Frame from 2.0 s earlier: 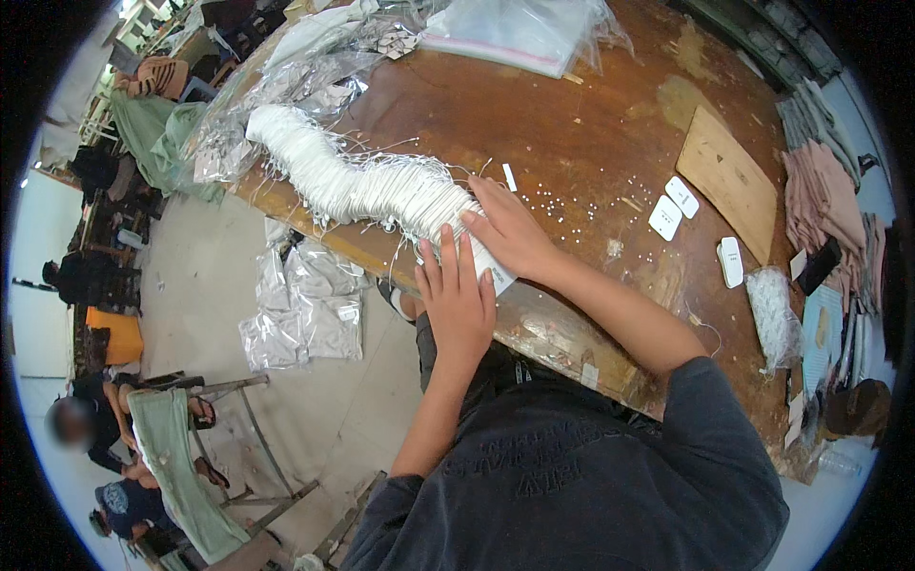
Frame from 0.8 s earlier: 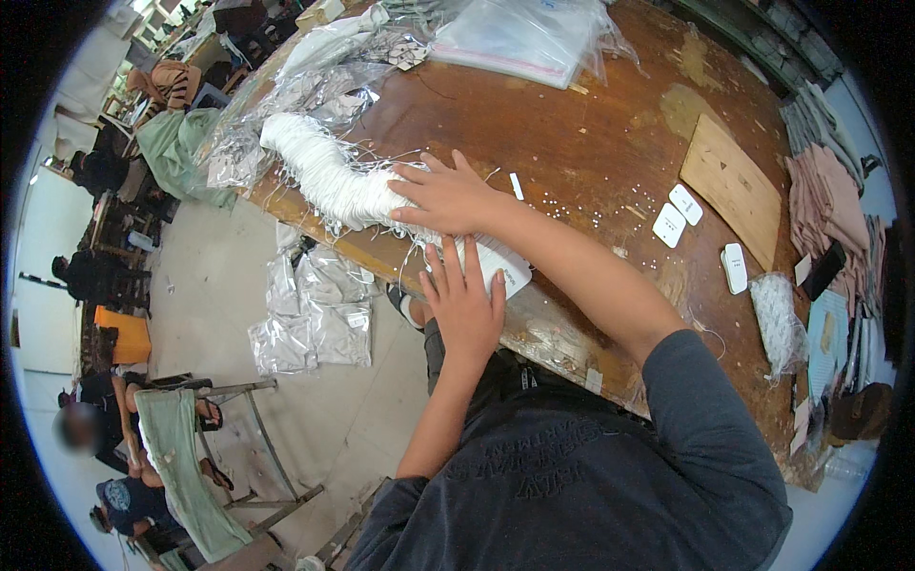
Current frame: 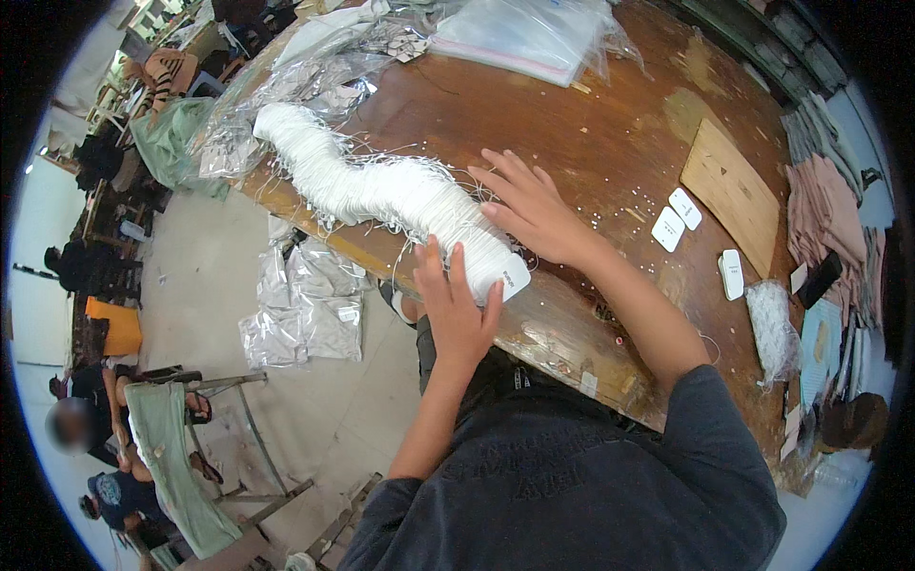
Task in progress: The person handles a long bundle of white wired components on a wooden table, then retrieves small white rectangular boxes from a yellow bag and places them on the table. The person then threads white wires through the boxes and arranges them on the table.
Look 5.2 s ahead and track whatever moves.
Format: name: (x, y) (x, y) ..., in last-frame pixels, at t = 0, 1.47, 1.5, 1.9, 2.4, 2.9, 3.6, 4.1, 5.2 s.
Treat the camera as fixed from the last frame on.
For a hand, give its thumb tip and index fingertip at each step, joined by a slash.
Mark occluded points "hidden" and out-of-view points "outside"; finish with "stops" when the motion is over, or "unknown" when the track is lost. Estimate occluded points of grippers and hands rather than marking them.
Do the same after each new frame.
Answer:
long bundle of white stringed tags: (389, 188) (384, 208) (384, 209) (378, 201) stops
left hand: (495, 283)/(456, 246) (261, 137)/(275, 133) (260, 136)/(272, 133) (258, 133)/(282, 120) (263, 133)/(279, 121) (270, 133)/(299, 124) (267, 142)/(299, 140) (265, 141)/(305, 138) (266, 134)/(300, 133)
right hand: (486, 210)/(477, 171) (307, 121)/(322, 127) (307, 123)/(322, 130) (300, 113)/(316, 120) (298, 111)/(308, 131) (303, 110)/(304, 130) (304, 104)/(303, 126) (308, 102)/(305, 125) (311, 90)/(312, 108)

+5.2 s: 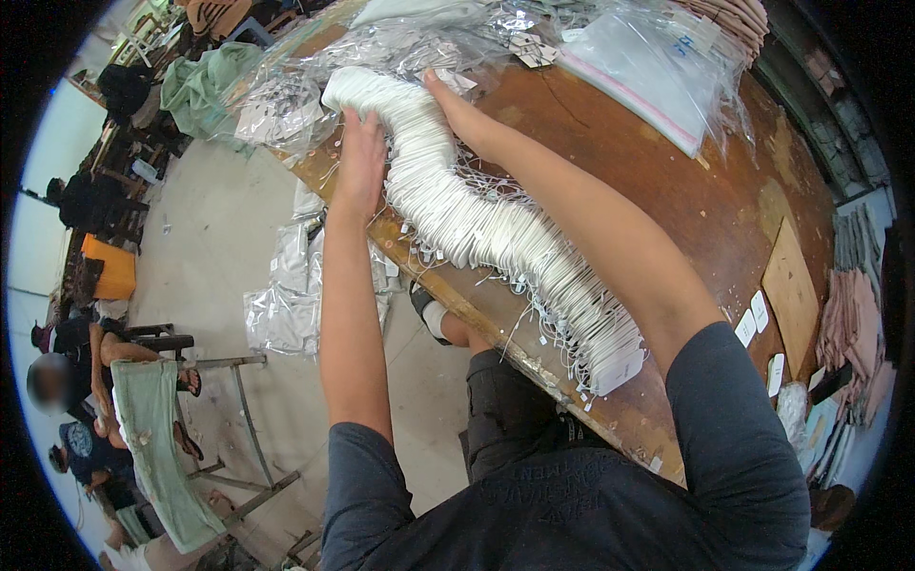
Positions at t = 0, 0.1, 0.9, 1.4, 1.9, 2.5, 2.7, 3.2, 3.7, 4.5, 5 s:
left hand: (348, 107)/(381, 113) (340, 109)/(376, 112) (348, 101)/(378, 110) (347, 108)/(381, 113) (330, 141)/(370, 134) (327, 93)/(352, 88) (313, 91)/(347, 83) (304, 88)/(324, 97) (289, 90)/(329, 89) (291, 83)/(323, 83) (284, 130)/(324, 128)
right hand: (427, 67)/(409, 88) (427, 68)/(404, 92) (424, 70)/(401, 99) (425, 69)/(412, 93) (457, 74)/(435, 86) (702, 252)/(681, 214) (729, 295)/(708, 245) unknown

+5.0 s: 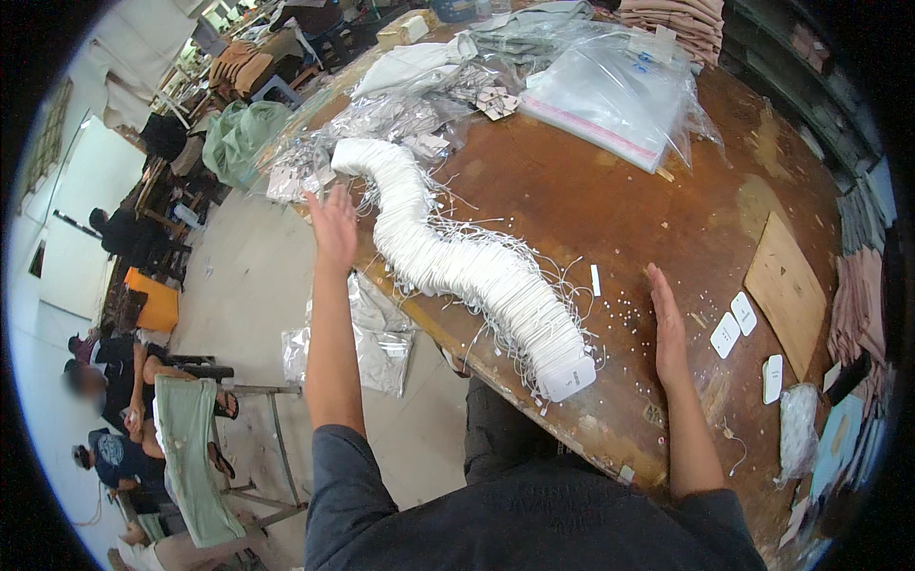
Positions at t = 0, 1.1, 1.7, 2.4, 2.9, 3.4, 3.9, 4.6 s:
long bundle of white stringed tags: (446, 266) (449, 250) (455, 248) (457, 248) (457, 248) (452, 245) (458, 248) (456, 254)
left hand: (301, 194)/(336, 189) (337, 203)/(365, 194) (357, 249)/(354, 242) (359, 256)/(351, 249) (402, 276)/(399, 262) unknown
right hand: (671, 315)/(657, 268) (658, 307)/(650, 263) (656, 305)/(647, 264) (653, 306)/(643, 266) (554, 238)/(533, 226) (516, 224)/(491, 230) (548, 252)/(525, 237) (574, 297)/(557, 268)

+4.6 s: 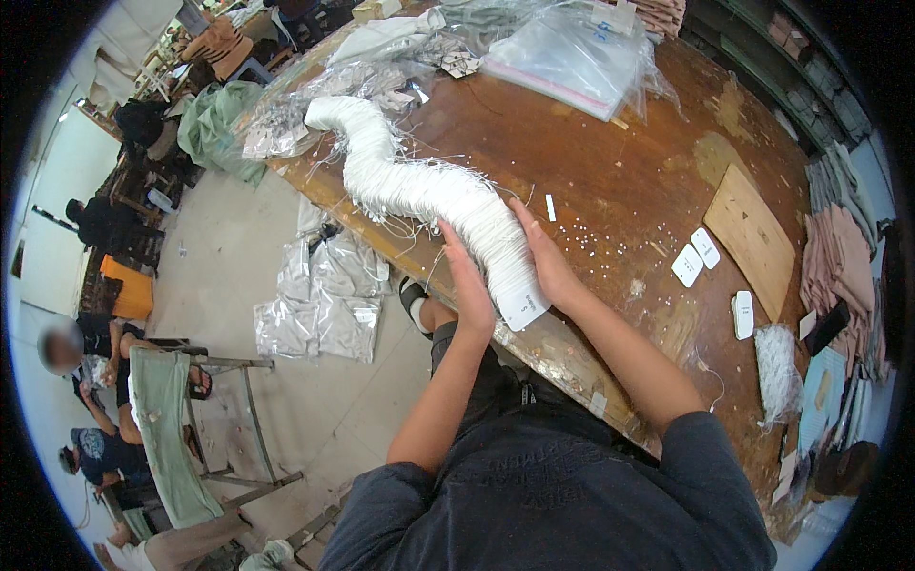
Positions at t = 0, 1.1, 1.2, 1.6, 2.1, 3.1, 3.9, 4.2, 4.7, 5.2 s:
left hand: (438, 246)/(443, 219) (523, 333)/(501, 298) (564, 354)/(567, 334) (580, 364)/(584, 349) (591, 362)/(592, 357) (536, 464)/(532, 458) (645, 366)/(651, 336) (649, 396)/(653, 359) (629, 399)/(635, 364) (612, 398)/(634, 368)
right hand: (529, 221)/(514, 202) (579, 341)/(598, 278) (616, 374)/(640, 321) (667, 436)/(696, 396) (679, 418)/(703, 389) (676, 411)/(699, 386) (638, 365)/(656, 329) (637, 388)/(654, 350) (619, 399)/(636, 359) (597, 405)/(627, 371)

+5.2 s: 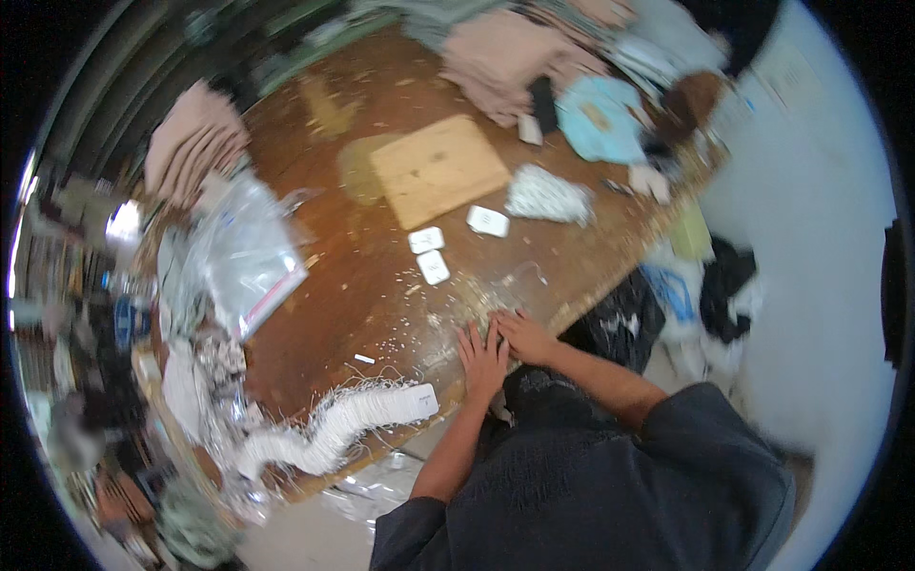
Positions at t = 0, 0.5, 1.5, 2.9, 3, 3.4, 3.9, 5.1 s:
yellow plastic bag: (689, 233) (689, 233) (689, 233) (706, 226) (708, 226) (721, 269) (696, 298) (580, 287)
left hand: (505, 344)/(491, 320) (513, 355)/(501, 328) (658, 240)/(663, 226) (661, 247)/(663, 235) (661, 248)/(663, 235) (667, 248)/(667, 233) (623, 294)/(622, 299) (588, 322)/(583, 291)
right hand: (508, 350)/(492, 321) (510, 378)/(519, 350) (658, 301)/(665, 302) (706, 240)/(707, 239) (710, 238)/(711, 237) (729, 281)/(731, 278) (748, 300)/(750, 278) (600, 351)/(594, 341)

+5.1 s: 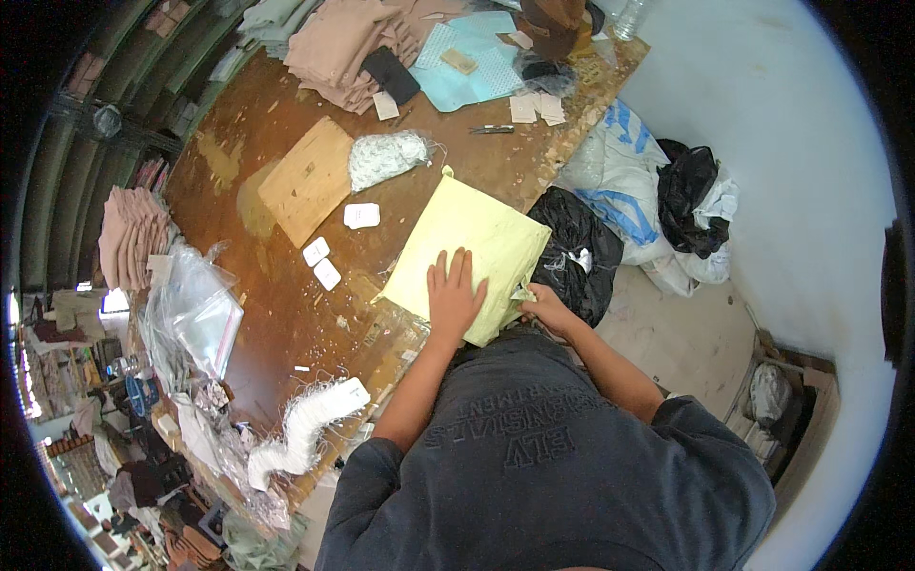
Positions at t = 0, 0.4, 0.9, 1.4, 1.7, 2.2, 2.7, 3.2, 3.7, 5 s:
yellow plastic bag: (465, 251) (470, 256) (467, 257) (444, 259) (453, 256) (443, 261) (440, 259) stops
left hand: (486, 285)/(471, 254) (478, 276)/(452, 249) (481, 297)/(449, 255) (453, 266)/(426, 229) (466, 227)/(455, 209) (397, 236)/(392, 233) (412, 263)/(417, 255) (360, 273)/(355, 275) (404, 292)/(404, 276) (474, 322)/(462, 305)
right hand: (518, 307)/(511, 298) (528, 306)/(528, 290) (522, 266)/(508, 235) (490, 224)/(471, 201) (511, 227)/(496, 200) (521, 284)/(517, 277) (496, 302)/(488, 298) (524, 306)/(519, 300) (546, 316)/(541, 309) (490, 233)/(485, 216)

